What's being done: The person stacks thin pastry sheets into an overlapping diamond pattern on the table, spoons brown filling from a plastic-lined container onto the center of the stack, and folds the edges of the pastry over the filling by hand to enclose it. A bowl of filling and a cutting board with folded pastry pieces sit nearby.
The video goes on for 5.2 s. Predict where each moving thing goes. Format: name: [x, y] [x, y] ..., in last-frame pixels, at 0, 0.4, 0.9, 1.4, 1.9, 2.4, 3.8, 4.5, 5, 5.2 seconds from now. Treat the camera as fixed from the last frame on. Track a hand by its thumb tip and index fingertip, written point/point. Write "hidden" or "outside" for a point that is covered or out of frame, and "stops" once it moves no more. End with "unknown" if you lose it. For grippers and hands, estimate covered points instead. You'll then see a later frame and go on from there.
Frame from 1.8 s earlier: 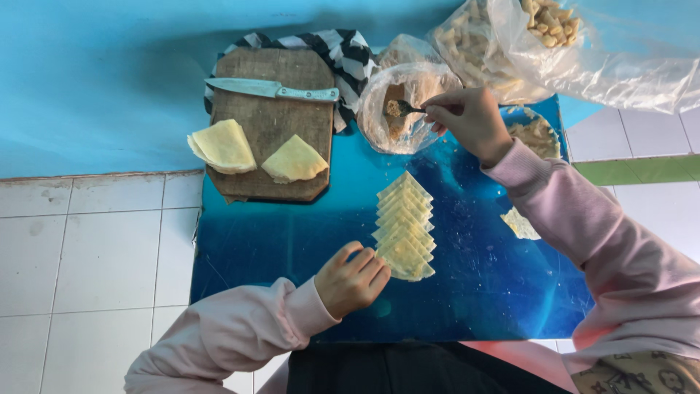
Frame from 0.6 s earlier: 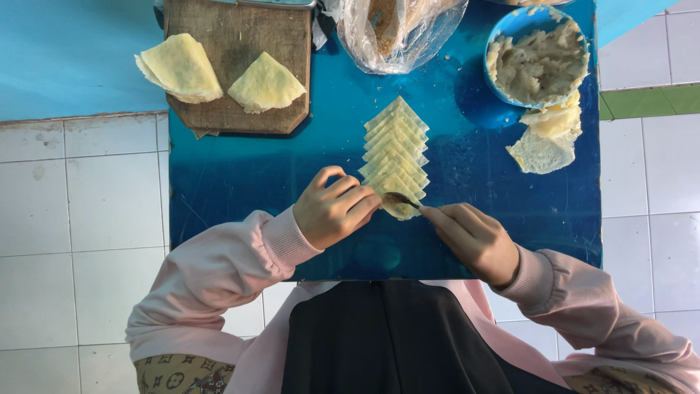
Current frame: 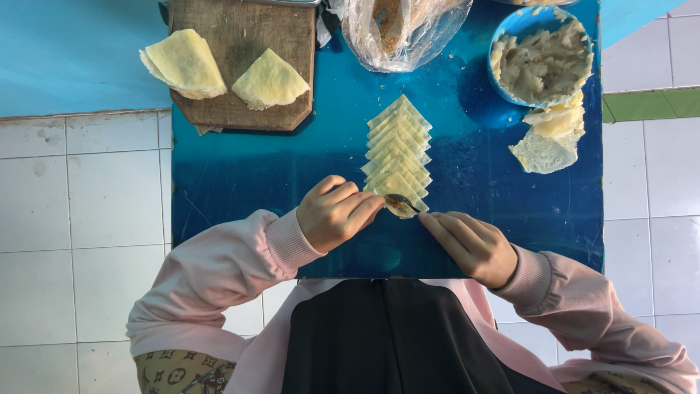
small dark spoon: [412, 207] [413, 206] [429, 201] [426, 47] [393, 44] stops
left hand: [377, 205]/[378, 196] [370, 210]/[376, 199] [374, 209]/[376, 202] [374, 210]/[381, 205] [378, 212]/[391, 199] [380, 214]/[390, 203] [376, 221]/[384, 208] [373, 219]/[387, 207] [381, 230]/[385, 207] [383, 218]/[384, 207]
right hand: [428, 242]/[423, 212] [436, 230]/[423, 212] [447, 212]/[441, 200] [445, 70]/[444, 55] [418, 160]/[415, 144] [440, 223]/[426, 208] [421, 222]/[405, 206] [418, 219]/[402, 204] [410, 220]/[403, 209] [409, 216]/[408, 204]

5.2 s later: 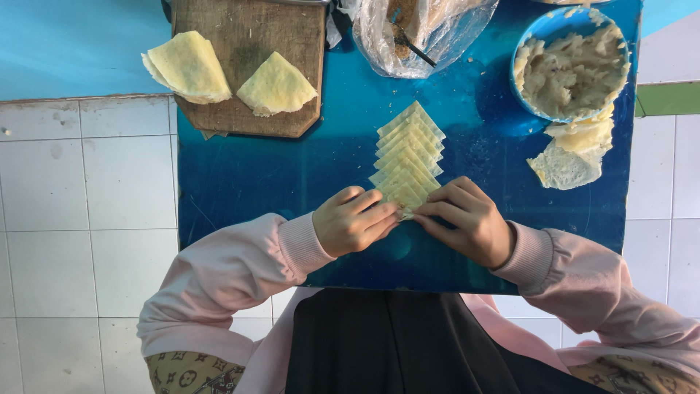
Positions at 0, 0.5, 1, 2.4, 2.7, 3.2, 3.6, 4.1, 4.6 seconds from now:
left hand: [394, 222]/[396, 211] [394, 215]/[397, 207] [383, 219]/[389, 213] [388, 207]/[380, 202] [388, 207]/[382, 203] [390, 202]/[380, 195] [392, 206]/[389, 201] [394, 204]/[385, 197] [395, 196]/[384, 187]
right hand: [421, 221]/[420, 211] [424, 221]/[413, 209] [432, 226]/[413, 212] [421, 219]/[413, 201] [420, 215]/[412, 200] [419, 206]/[406, 198] [416, 209]/[406, 197] [415, 208]/[411, 196] [417, 203]/[408, 192]

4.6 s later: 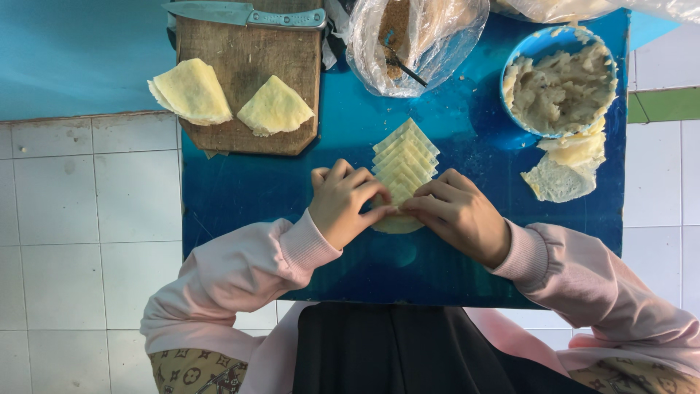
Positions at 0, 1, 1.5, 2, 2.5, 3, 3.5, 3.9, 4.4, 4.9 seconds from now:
small dark spoon: [404, 68] [404, 68] [404, 68] [404, 68] [404, 68] [404, 68] [401, 60] [406, 50] [412, 37] [418, 25]
thin triangular pastry sheet: [397, 207] [400, 202] [399, 198] [394, 188] [457, 114] hidden hidden hidden hidden hidden
left hand: [393, 210]/[383, 201] [394, 208]/[391, 201] [393, 198]/[389, 192] [378, 220]/[368, 205] [367, 216]/[363, 204] [373, 213]/[367, 205] [381, 209]/[373, 207] [373, 214]/[384, 209] [389, 219]/[387, 214] [385, 216]/[390, 212]
right hand: [415, 217]/[405, 206] [412, 213]/[405, 200] [417, 205]/[406, 190] [408, 198]/[404, 180] [484, 130]/[487, 113] outside [412, 84]/[410, 59] [431, 57]/[421, 7] [425, 42]/[419, 17] [426, 32]/[422, 23]

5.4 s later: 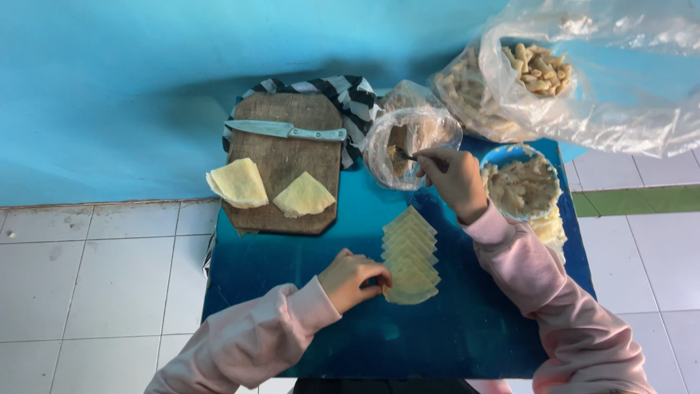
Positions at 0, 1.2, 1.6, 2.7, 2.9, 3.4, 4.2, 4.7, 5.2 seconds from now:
small dark spoon: [411, 158] [421, 297] [431, 289] hidden hidden [413, 154] [438, 261] [430, 285] [427, 290]
thin triangular pastry sheet: [410, 283] [415, 288] [417, 292] [415, 289] [415, 287] [414, 287] [417, 291] stops
left hand: [381, 293]/[385, 287] [395, 292]/[384, 282] [394, 295]/[387, 286] [388, 295]/[391, 288] [388, 293]/[390, 288] [387, 294]/[389, 287] [391, 298]/[389, 291] [397, 297]/[391, 289] [399, 297]/[390, 289]
right hand: [421, 160]/[416, 155] [447, 310]/[428, 297] [448, 292]/[441, 282] [409, 157]/[410, 150] [403, 143]/[403, 138] [416, 149]/[411, 146] [460, 263]/[448, 259] [449, 291]/[438, 280] [458, 308]/[440, 289]

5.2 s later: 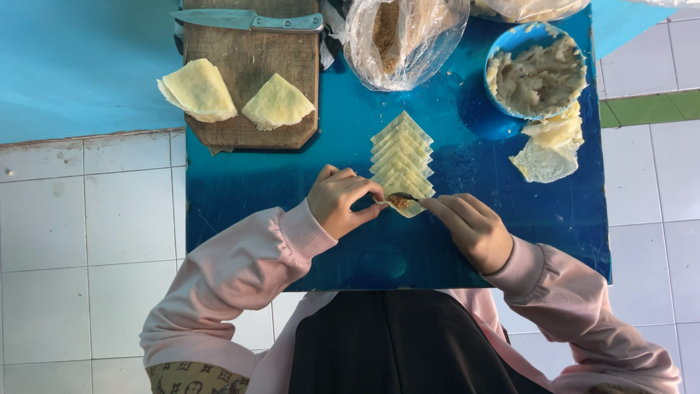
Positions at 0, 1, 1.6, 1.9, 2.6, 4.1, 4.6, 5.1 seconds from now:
small dark spoon: [413, 198] [429, 151] [396, 75] stops
left hand: [385, 207]/[376, 200] [386, 208]/[379, 198] [386, 207]/[386, 189] [387, 206]/[386, 190] [384, 213]/[396, 204] [381, 219]/[391, 208] [382, 217]/[393, 204] [385, 230]/[390, 207]
right hand: [447, 216]/[428, 197] [456, 160]/[446, 153] [409, 88]/[414, 68] [435, 204]/[425, 186] [437, 210]/[424, 201] [425, 224]/[405, 204] [424, 222]/[403, 203] [425, 224]/[408, 215]

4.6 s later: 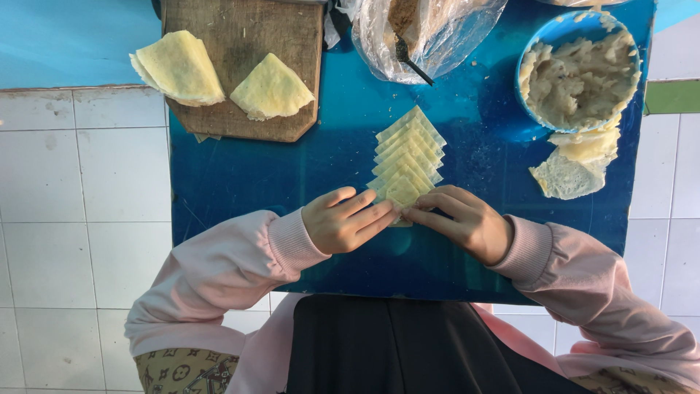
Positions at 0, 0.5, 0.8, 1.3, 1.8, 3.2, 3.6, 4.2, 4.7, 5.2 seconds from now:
left hand: [381, 220]/[395, 207] [383, 233]/[391, 210] [393, 228]/[388, 209] [391, 214]/[383, 214] [384, 219]/[382, 212] [385, 205]/[379, 200] [386, 199]/[374, 194] [389, 204]/[383, 195] stops
right hand: [426, 227]/[405, 209] [427, 230]/[409, 220] [415, 223]/[413, 213] [417, 219]/[410, 207] [430, 221]/[411, 206] [415, 215]/[409, 205] [411, 201]/[412, 196] [419, 215]/[407, 202] [409, 210]/[408, 196] [415, 203]/[409, 194]

